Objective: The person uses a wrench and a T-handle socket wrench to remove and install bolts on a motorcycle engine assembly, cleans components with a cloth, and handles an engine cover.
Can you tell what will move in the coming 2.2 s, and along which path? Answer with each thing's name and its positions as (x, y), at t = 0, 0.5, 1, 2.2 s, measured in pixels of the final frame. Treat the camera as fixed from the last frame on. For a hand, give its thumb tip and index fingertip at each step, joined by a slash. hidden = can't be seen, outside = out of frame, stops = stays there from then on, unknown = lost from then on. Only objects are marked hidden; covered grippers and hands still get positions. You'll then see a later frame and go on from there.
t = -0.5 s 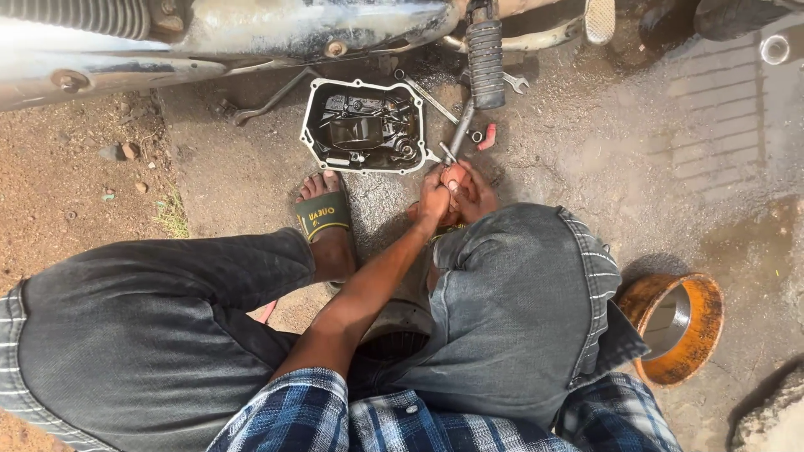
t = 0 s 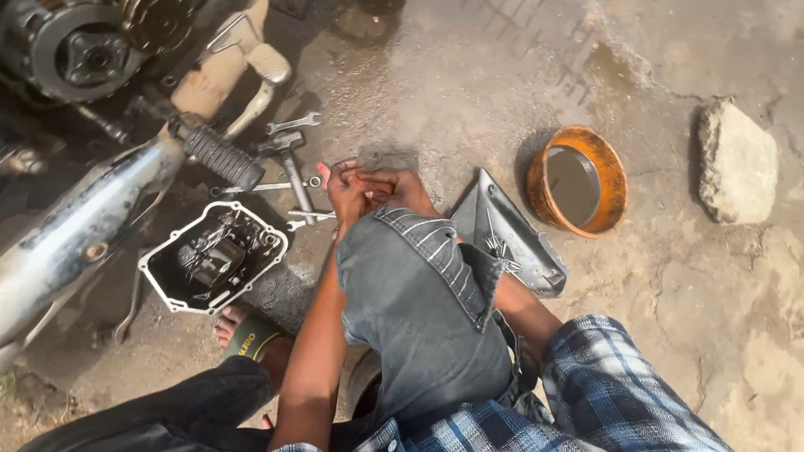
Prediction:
reddish-orange cloth: (376, 195) (405, 181) hidden (432, 253)
left hand: (354, 171)/(352, 163) (401, 174)/(386, 143) (378, 185)/(372, 186) (336, 176)/(329, 156)
right hand: (366, 196)/(355, 174) (399, 198)/(397, 170) (375, 204)/(371, 196) (685, 189)/(677, 171)

